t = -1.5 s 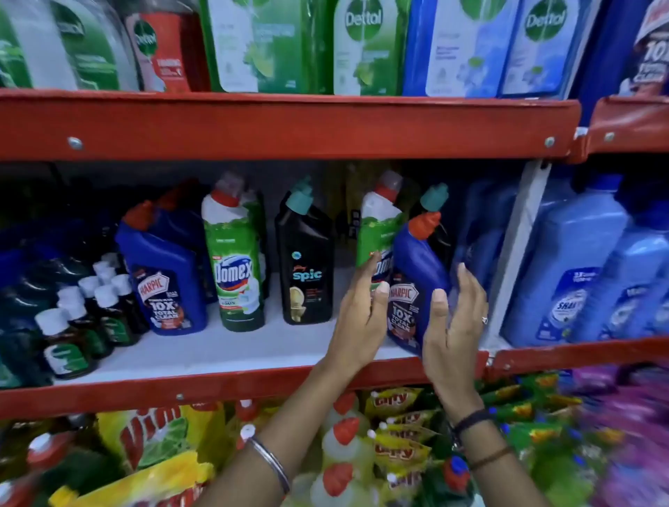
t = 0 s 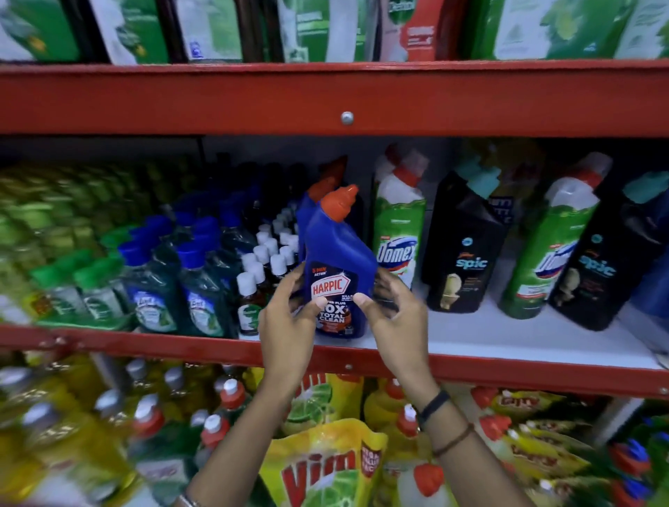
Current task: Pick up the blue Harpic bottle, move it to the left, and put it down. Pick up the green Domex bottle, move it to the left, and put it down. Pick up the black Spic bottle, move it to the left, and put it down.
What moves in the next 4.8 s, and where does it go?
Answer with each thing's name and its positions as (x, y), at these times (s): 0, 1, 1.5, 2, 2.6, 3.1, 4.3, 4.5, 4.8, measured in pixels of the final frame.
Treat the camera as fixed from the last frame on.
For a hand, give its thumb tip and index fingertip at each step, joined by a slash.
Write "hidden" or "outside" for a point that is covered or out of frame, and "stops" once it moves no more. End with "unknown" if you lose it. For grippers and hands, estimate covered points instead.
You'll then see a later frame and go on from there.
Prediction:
blue Harpic bottle: (339, 270) (323, 273) stops
green Domex bottle: (550, 243) (550, 243) (556, 240) (560, 252) (466, 249) (408, 258) (402, 258) stops
left hand: (322, 297)/(310, 264) (425, 294)/(419, 272) (545, 289)/(526, 252) (536, 290)/(525, 249) (449, 293)/(440, 257) (395, 302)/(379, 263) (572, 267)/(559, 243) (571, 275)/(554, 247) (565, 283)/(562, 265)
right hand: (357, 294)/(369, 266) (500, 292)/(503, 276) (568, 280)/(565, 256) (551, 288)/(571, 267) (464, 295)/(480, 268) (411, 298)/(428, 274) (619, 288)/(653, 272) (607, 282)/(639, 272) (615, 286)/(637, 269)

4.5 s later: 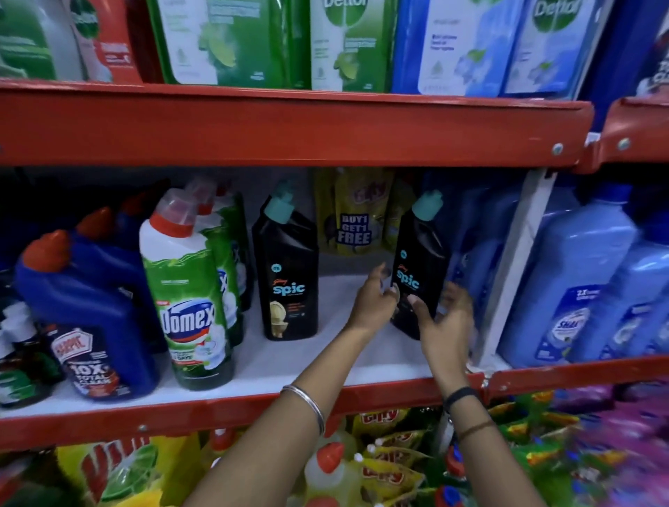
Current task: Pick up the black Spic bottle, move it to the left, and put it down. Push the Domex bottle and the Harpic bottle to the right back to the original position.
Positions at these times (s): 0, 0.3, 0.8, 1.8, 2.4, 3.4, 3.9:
green Domex bottle: (186, 295) (186, 295) (186, 295) (186, 295) (186, 295) (173, 299) (157, 302)
black Spic bottle: (419, 269) (414, 269) (338, 276) (281, 300) stops
left hand: (393, 290)/(383, 263) (388, 299)/(387, 280) (313, 319)/(304, 291) (261, 337)/(239, 296) (213, 357)/(206, 316) (140, 350)/(147, 307) outside/(15, 314)
right hand: (413, 296)/(440, 283) (420, 298)/(438, 281) (351, 311)/(363, 284) (330, 323)/(313, 306) (307, 349)/(297, 325) (194, 344)/(182, 320) (68, 369)/(135, 319)

